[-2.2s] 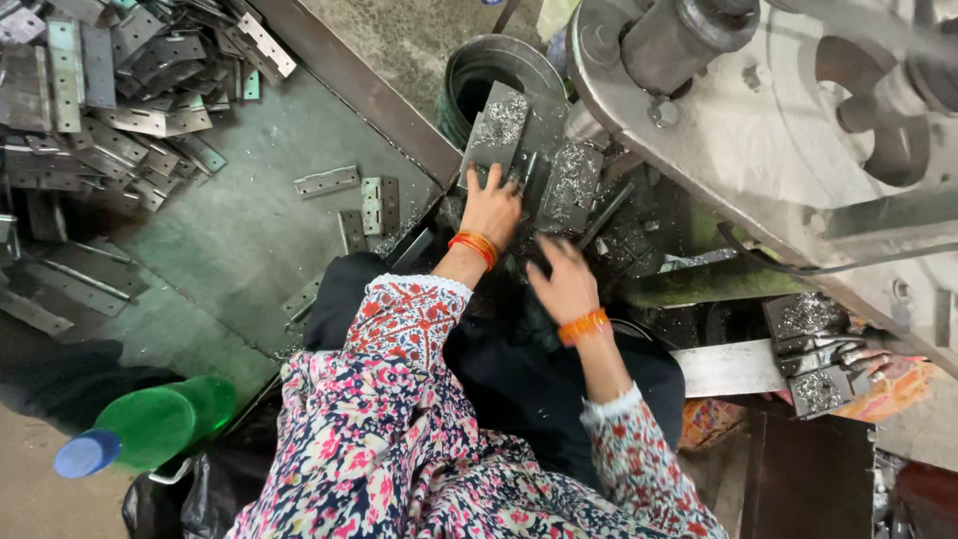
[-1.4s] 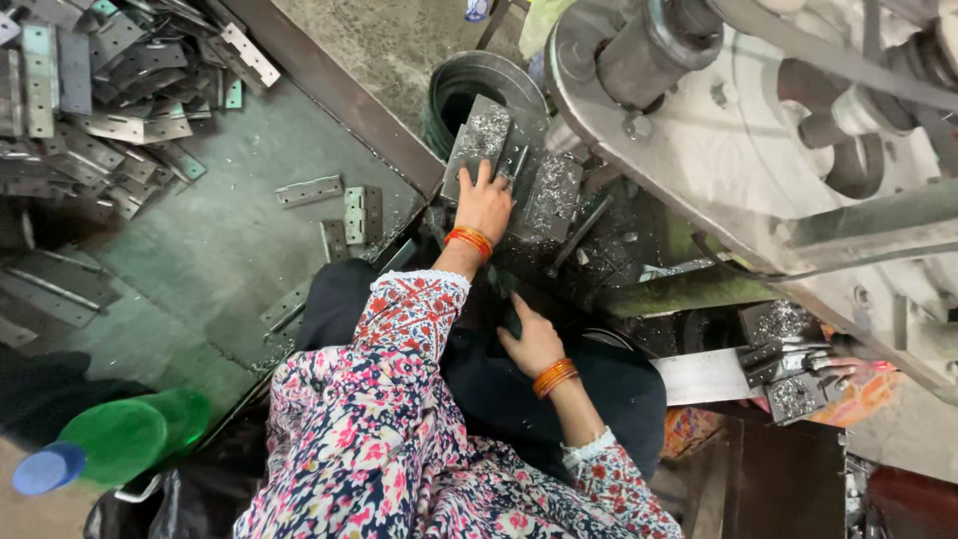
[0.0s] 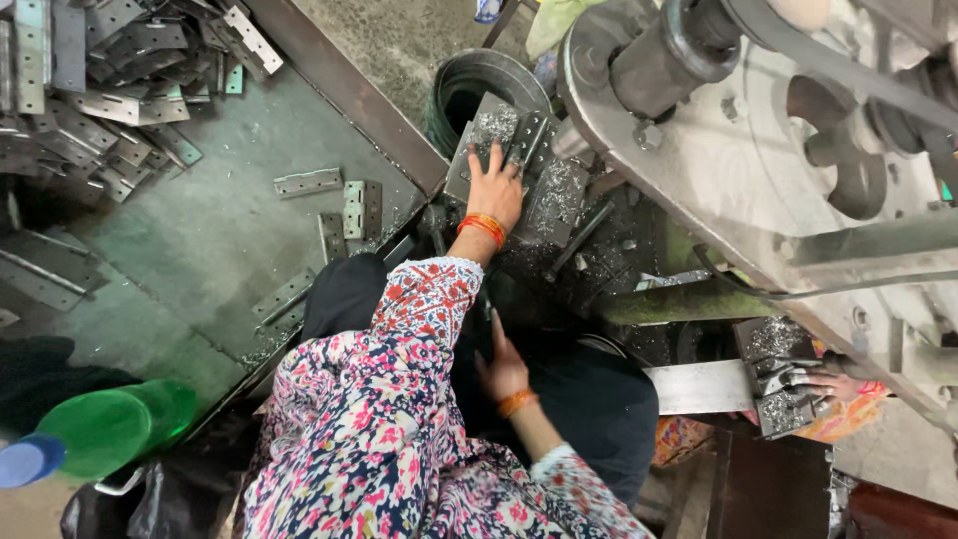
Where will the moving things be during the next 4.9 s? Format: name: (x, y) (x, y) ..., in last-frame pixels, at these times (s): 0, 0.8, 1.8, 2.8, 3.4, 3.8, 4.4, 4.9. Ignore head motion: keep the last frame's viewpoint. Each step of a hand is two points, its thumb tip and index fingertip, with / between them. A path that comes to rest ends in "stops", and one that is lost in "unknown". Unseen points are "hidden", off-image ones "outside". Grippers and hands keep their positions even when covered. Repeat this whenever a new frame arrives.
steel hinge with holes: (528, 142) (536, 147) (536, 147) (535, 140) (537, 131) (542, 122) hidden hidden
steel hinge with holes: (284, 301) (312, 288) (513, 193) (515, 186) (516, 178) (519, 172) (524, 169) (530, 160)
bent lever with black handle: (484, 322) (500, 302) (505, 305) (490, 316) (500, 310) (491, 321) (487, 326) (483, 326)
left hand: (518, 187)/(515, 170) (302, 291)/(293, 260) (492, 193)/(502, 167) (506, 202)/(503, 194) (503, 203)/(506, 191) (506, 204)/(507, 195) (512, 200)/(509, 186) (514, 192)/(513, 177)
right hand: (476, 352)/(498, 308) (498, 327)/(510, 284) (497, 331)/(510, 288) (484, 350)/(503, 301) (498, 340)/(513, 292) (485, 353)/(504, 302) (482, 355)/(502, 307) (476, 354)/(495, 309)

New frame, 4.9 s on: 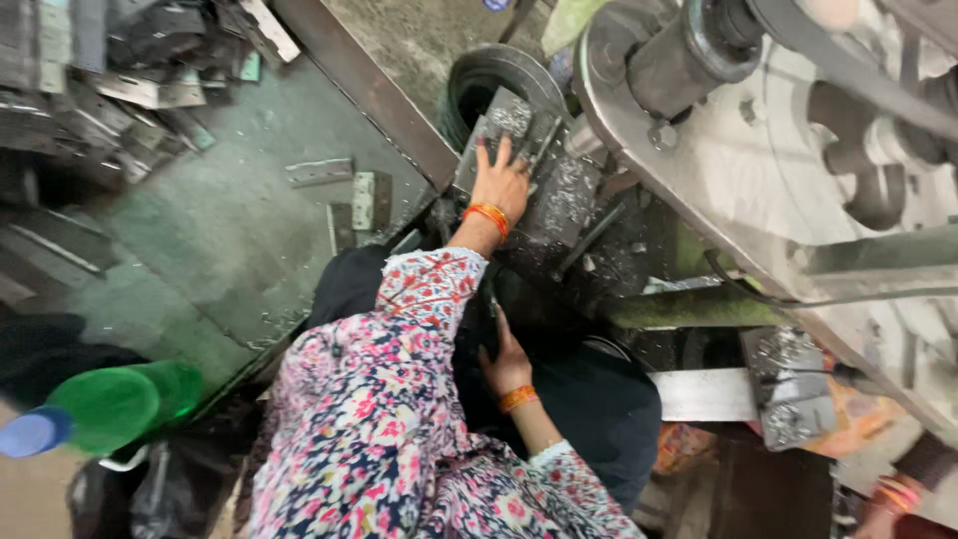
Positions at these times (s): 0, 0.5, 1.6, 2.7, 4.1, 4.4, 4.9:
steel hinge with holes: (542, 150) (529, 168) (562, 189) (528, 169) (535, 150) (538, 148) (541, 138)
bent lever with black handle: (486, 317) (502, 296) (517, 317) (490, 313) (501, 309) (482, 324) (505, 299)
left hand: (523, 183)/(523, 167) (512, 210)/(509, 197) (519, 183)/(508, 165) (508, 205)/(508, 193) (520, 189)/(515, 182) (524, 188)/(522, 167) (395, 182)/(389, 153)
right hand: (479, 345)/(500, 301) (497, 326)/(515, 280) (583, 217)/(593, 209) (480, 345)/(508, 300) (495, 337)/(511, 290) (476, 351)/(497, 312) (504, 325)/(517, 285)

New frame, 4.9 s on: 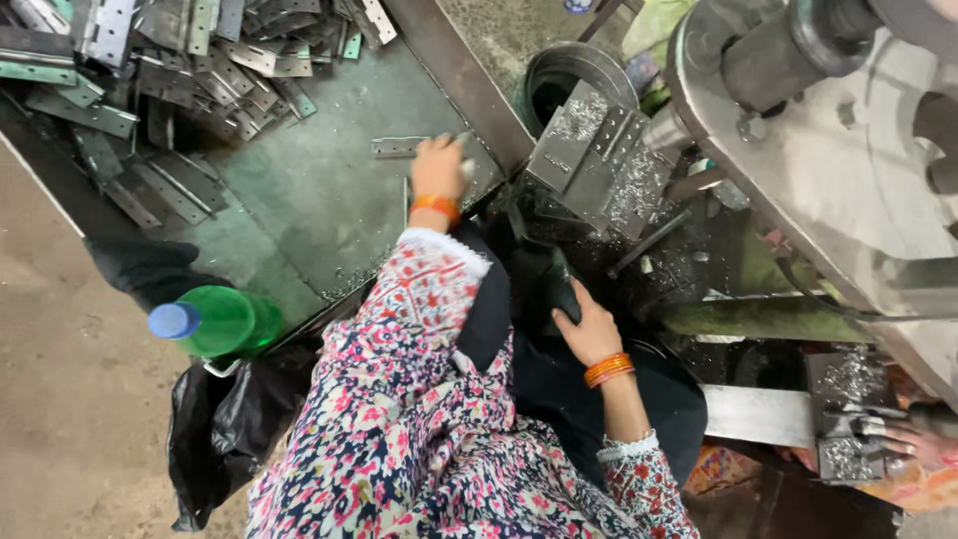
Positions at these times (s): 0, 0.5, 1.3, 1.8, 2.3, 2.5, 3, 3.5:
steel hinge with holes: (615, 136) (615, 136) (615, 136) (615, 136) (622, 117) (629, 112) (628, 104) hidden
steel hinge with holes: (409, 198) (394, 188) (535, 160) (599, 188) (598, 166) (602, 161) (601, 155) (609, 144)
bent lever with black handle: (561, 289) (562, 291) (560, 288) (565, 290) (536, 305) (541, 304) (530, 313) (532, 314)
left hand: (468, 164)/(467, 136) (402, 214)/(393, 188) (521, 159)/(523, 119) (572, 217)/(578, 197) (571, 198)/(569, 187) (573, 198)/(572, 188) (573, 192)/(574, 181) (581, 175)/(578, 171)
right hand: (556, 314)/(573, 277) (556, 311)/(574, 271) (553, 313)/(572, 272) (552, 312)/(572, 273) (519, 331)/(554, 294) (525, 335)/(558, 293) (517, 337)/(546, 301) (518, 344)/(550, 300)

